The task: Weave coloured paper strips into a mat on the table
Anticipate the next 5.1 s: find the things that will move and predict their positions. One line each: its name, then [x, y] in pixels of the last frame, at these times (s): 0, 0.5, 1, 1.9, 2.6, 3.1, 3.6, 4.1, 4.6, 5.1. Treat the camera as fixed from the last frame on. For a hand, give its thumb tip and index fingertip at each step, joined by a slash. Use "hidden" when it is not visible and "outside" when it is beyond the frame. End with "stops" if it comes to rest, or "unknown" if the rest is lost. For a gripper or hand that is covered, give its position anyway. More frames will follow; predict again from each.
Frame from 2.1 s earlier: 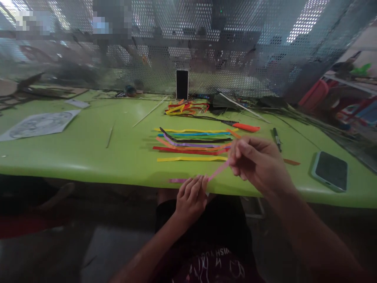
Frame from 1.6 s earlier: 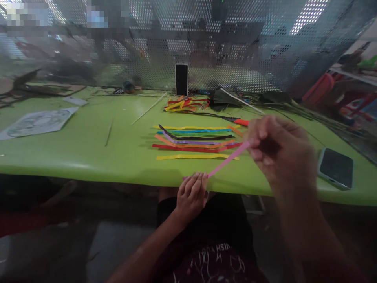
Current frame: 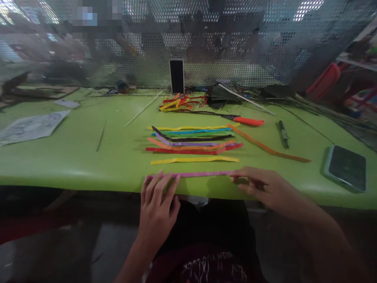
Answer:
pink paper strip: [197, 175] [198, 173] [196, 171] [196, 171] [188, 185] [186, 187] [190, 181] [191, 173] [189, 170] [189, 170]
long orange paper strip: [269, 150] [269, 150] [265, 141] [212, 220] [192, 228] [192, 222] [192, 216] [192, 210] [193, 212] [187, 209]
left hand: [172, 193]/[181, 176] [171, 191]/[176, 172] [169, 192]/[173, 176] [152, 173]/[159, 166] [146, 171]/[152, 160] [150, 167]/[155, 161] [158, 188]/[163, 180] [163, 175]/[169, 172] [164, 170]/[171, 164] [166, 166]/[173, 160]
right hand: [238, 185]/[230, 177] [244, 178]/[236, 171] [267, 140]/[267, 143] [226, 240]/[217, 237] [204, 246]/[197, 243] unknown

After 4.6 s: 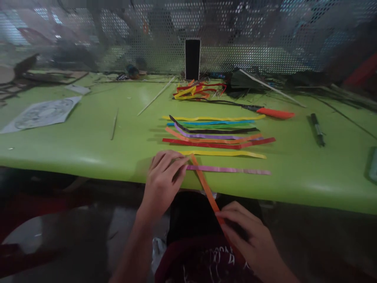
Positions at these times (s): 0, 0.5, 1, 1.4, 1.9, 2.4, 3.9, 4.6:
long orange paper strip: [216, 210] [211, 207] [213, 206] [210, 204] [206, 203] [202, 200] [200, 192] [204, 188]
left hand: [184, 164]/[192, 159] [185, 160]/[193, 154] [183, 156]/[189, 154] [174, 148]/[182, 145] [176, 144]/[181, 140] [180, 144]/[185, 140] [186, 142]/[193, 139] [194, 140]/[201, 136]
right hand: [223, 224]/[213, 217] [216, 220]/[207, 211] [214, 214]/[207, 205] [211, 207]/[205, 201] [207, 206]/[201, 201] [204, 205]/[196, 199] [202, 199]/[194, 193] [204, 192]/[197, 186]

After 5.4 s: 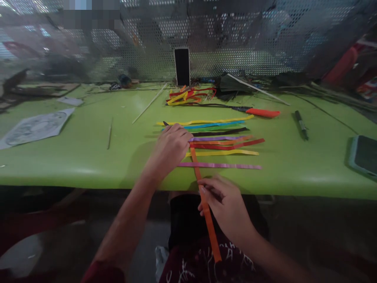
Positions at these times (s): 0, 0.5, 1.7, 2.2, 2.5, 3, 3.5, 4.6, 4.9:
long orange paper strip: [200, 186] [200, 184] [200, 180] [198, 180] [197, 179] [196, 179] [194, 175] [194, 174] [193, 172]
left hand: [186, 138]/[192, 140] [188, 138]/[197, 135] [188, 136]/[198, 134] [185, 130]/[192, 130] [187, 132]/[193, 131] [185, 132]/[194, 131] [182, 132]/[194, 131] [180, 131]/[188, 131] [181, 131]/[188, 131]
right hand: [200, 185]/[193, 184] [200, 184]/[191, 185] [207, 224]/[198, 220] [205, 223]/[195, 220] [205, 220]/[194, 218] [203, 217]/[194, 219] [200, 212]/[190, 212] [200, 211]/[189, 209] [197, 207]/[187, 206]

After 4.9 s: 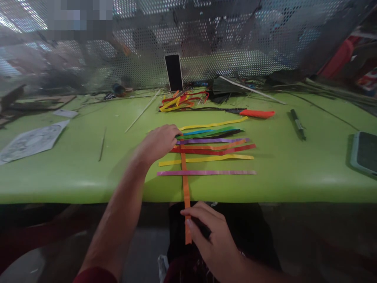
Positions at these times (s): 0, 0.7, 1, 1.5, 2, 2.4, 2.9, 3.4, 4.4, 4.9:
pink paper strip: [206, 173] [206, 173] [206, 173] [206, 173] [206, 173] [206, 173] [206, 173] [206, 173] [179, 164] [197, 168]
long orange paper strip: [186, 181] [185, 178] [184, 176] [185, 173] [186, 165] [187, 168] [186, 161] [187, 158] [185, 155] [184, 154]
yellow paper strip: [206, 159] [206, 159] [206, 159] [206, 159] [206, 159] [206, 159] [206, 159] [206, 159] [180, 159] [193, 159]
left hand: [173, 138]/[182, 137] [174, 137]/[180, 139] [174, 137]/[180, 139] [178, 146]/[188, 144] [187, 171]/[192, 167] [185, 183]/[193, 174] [192, 211]/[198, 202] [188, 203]/[193, 198] [184, 200]/[191, 195] [183, 197]/[191, 191]
right hand: [189, 219]/[179, 218] [186, 219]/[174, 212] [186, 220]/[176, 210] [184, 210]/[180, 212] [188, 212]/[185, 210] [200, 142]/[197, 143] [186, 122]/[184, 123] [185, 124]/[181, 127] [191, 165]/[189, 164] [197, 159]/[192, 162]

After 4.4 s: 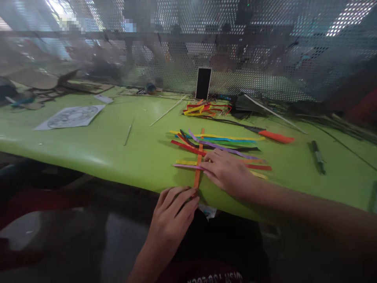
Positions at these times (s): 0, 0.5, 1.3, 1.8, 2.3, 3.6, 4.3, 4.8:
pink paper strip: [196, 167] [213, 175] [217, 176] [217, 176] [217, 176] [217, 162] [209, 161] [218, 167]
yellow paper strip: [194, 163] [208, 165] [206, 158] [220, 162] [220, 162] [220, 160] [207, 158] [219, 163]
red paper strip: [197, 152] [197, 152] [199, 152] [216, 155] stops
lavender paper strip: [217, 146] [217, 146] [204, 143] [215, 146] stops
yellow paper strip: [214, 137] [214, 137] [214, 137] [202, 136] [214, 137] [213, 137] [217, 138] [216, 139]
left hand: [193, 202]/[201, 199] [194, 199]/[202, 195] [195, 189]/[203, 182] [197, 183]/[203, 177] [206, 187]/[210, 185] [231, 182]/[231, 181] [182, 149]/[189, 144] [182, 125]/[180, 122]
right hand: [204, 170]/[202, 169] [212, 167]/[206, 168] [210, 153]/[206, 156] [208, 136]/[203, 135] [215, 135]/[209, 134] [215, 138]/[210, 139] [213, 163]/[208, 160] [272, 135]/[264, 133]

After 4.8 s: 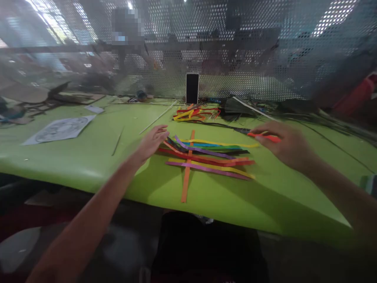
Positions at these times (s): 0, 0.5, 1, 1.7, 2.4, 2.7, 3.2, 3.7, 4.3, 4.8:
yellow paper strip: [206, 142] [204, 142] [203, 142] [215, 144] [213, 144] [210, 142] stops
left hand: [170, 131]/[168, 128] [173, 129]/[174, 127] [168, 121]/[169, 119] [211, 152]/[214, 151] [214, 157]/[213, 142] [195, 154]/[194, 144] [195, 160]/[194, 146] [200, 166]/[198, 150] stops
right hand: [256, 136]/[250, 134] [237, 146]/[231, 146] [232, 151]/[228, 154] [241, 149]/[234, 153] [242, 149]/[234, 149] [253, 136]/[244, 137] [241, 148]/[229, 150] [212, 175]/[208, 172] [203, 169]/[203, 160] [200, 170]/[203, 161]

